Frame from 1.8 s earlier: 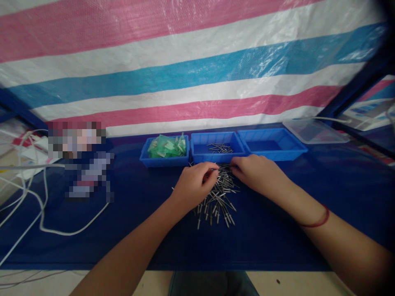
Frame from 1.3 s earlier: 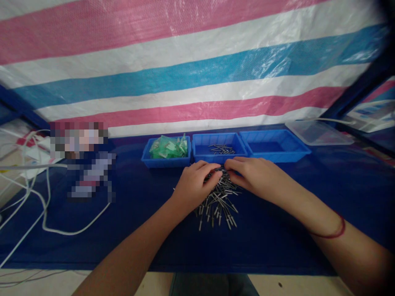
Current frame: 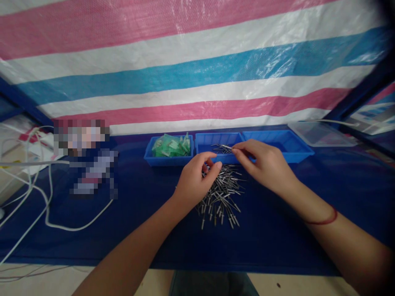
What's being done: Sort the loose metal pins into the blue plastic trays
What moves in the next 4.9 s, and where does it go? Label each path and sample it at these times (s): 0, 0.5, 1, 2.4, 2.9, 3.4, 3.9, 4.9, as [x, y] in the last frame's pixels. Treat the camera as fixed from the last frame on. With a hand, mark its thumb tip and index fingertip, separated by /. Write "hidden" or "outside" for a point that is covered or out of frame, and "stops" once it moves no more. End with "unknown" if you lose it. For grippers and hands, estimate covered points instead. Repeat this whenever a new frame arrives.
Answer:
thin metal pin: hidden hidden hidden [226, 166] [230, 147] hidden hidden hidden
left hand: [219, 166]/[216, 158] [219, 169]/[219, 163] [220, 172]/[222, 172] [221, 171]/[220, 171] [220, 170]/[221, 168] [219, 172]/[222, 170] [220, 174]/[222, 172] [222, 172]/[221, 173]
right hand: [235, 152]/[231, 153] [237, 179]/[238, 184] [234, 181]/[234, 184] [230, 170]/[228, 171] [237, 151]/[234, 154] [239, 180]/[247, 185] [234, 177]/[236, 180] [227, 169]/[232, 171]

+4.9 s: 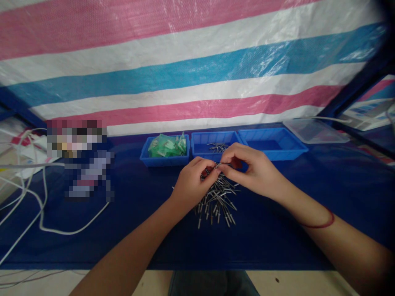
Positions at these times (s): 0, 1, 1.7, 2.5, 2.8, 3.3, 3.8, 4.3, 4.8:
thin metal pin: [219, 164] [225, 143] hidden hidden hidden hidden hidden hidden hidden
left hand: [218, 172]/[217, 172] [217, 168]/[217, 164] [228, 177]/[227, 179] [232, 174]/[231, 174] [232, 184]/[232, 178] [219, 165]/[216, 166] [209, 167]/[210, 167] [209, 168]/[210, 168] [210, 166]/[212, 161]
right hand: [222, 168]/[227, 170] [230, 150]/[229, 151] [236, 145]/[232, 146] [232, 152]/[228, 154] [230, 153]/[228, 155] [222, 160]/[221, 170] [213, 168]/[210, 175] [215, 168]/[215, 169] [222, 158]/[218, 159]

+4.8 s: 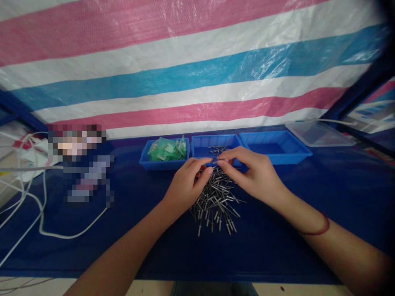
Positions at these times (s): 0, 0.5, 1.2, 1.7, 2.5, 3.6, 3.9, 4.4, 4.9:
left hand: [211, 170]/[213, 165] [220, 194]/[216, 194] [219, 184]/[218, 184] [212, 174]/[211, 165] [208, 172]/[210, 171] [228, 197]/[225, 195] [226, 191]/[225, 191] [228, 185]/[228, 186] [224, 198]/[218, 192]
right hand: [223, 163]/[219, 163] [232, 153]/[230, 143] [226, 165]/[223, 170] [217, 173]/[213, 179] [215, 173]/[214, 172] [230, 158]/[225, 147] [228, 161]/[222, 150] stops

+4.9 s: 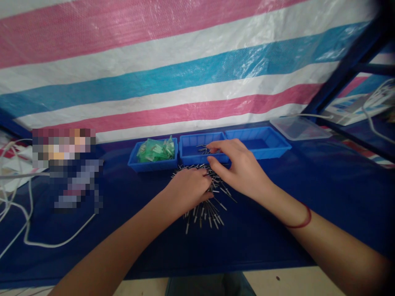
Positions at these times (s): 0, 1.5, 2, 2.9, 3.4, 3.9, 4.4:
thin metal pin: hidden hidden hidden hidden hidden [205, 160] [200, 166]
left hand: [212, 195]/[206, 190] [203, 173]/[203, 171] [196, 169]/[196, 169] [199, 187]/[202, 188] [217, 184]/[212, 183] [204, 165]/[204, 167] [200, 172]/[199, 171]
right hand: [214, 159]/[207, 150] [202, 170]/[201, 171] [204, 168]/[202, 163] [218, 150]/[217, 147] [218, 152]/[214, 154] [211, 159]/[208, 161] [201, 169]/[203, 170]

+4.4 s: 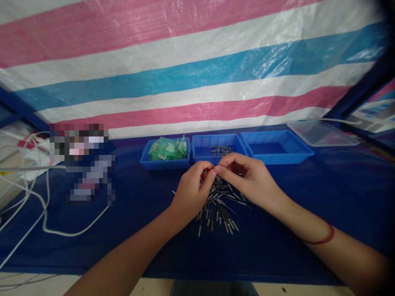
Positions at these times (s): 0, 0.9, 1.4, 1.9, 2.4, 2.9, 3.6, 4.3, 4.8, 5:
thin metal pin: [215, 167] [223, 149] hidden hidden hidden hidden hidden hidden hidden hidden
left hand: [214, 172]/[214, 172] [212, 172]/[211, 164] [229, 187]/[224, 188] [231, 184]/[228, 185] [215, 162]/[215, 161] [220, 169]/[223, 168] [217, 168]/[216, 167] [229, 182]/[227, 183] [224, 183]/[219, 187] [224, 181]/[220, 187]
right hand: [217, 170]/[219, 171] [230, 156]/[227, 157] [232, 153]/[230, 154] [234, 154]/[230, 157] [223, 166]/[219, 168] [223, 165]/[223, 163] [224, 165]/[219, 164] [232, 146]/[231, 147] [231, 154]/[228, 157] [230, 156]/[227, 160]

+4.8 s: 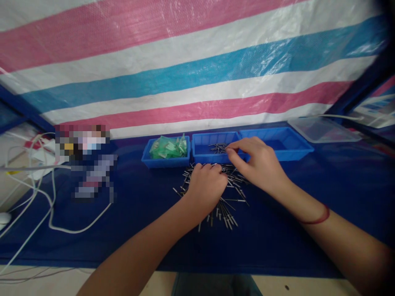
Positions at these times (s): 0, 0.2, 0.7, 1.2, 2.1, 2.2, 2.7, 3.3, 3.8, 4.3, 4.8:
thin metal pin: hidden hidden [218, 163] [218, 161] [225, 142] hidden hidden hidden hidden hidden hidden
left hand: [224, 180]/[219, 184] [223, 178]/[220, 184] [218, 167]/[217, 171] [222, 168]/[223, 169] [220, 166]/[218, 162] [216, 168]/[218, 165] [226, 180]/[222, 182] [229, 173]/[226, 172] [219, 159]/[221, 162] [217, 155]/[220, 157] [225, 165]/[227, 164]
right hand: [230, 151]/[227, 155] [228, 153]/[226, 157] [223, 162]/[221, 166] [220, 163]/[221, 165] [231, 148]/[228, 148] [232, 144]/[233, 143] [230, 152]/[227, 149] [231, 154]/[228, 154] [222, 164]/[218, 157] [223, 159]/[220, 160] [224, 159]/[223, 159]

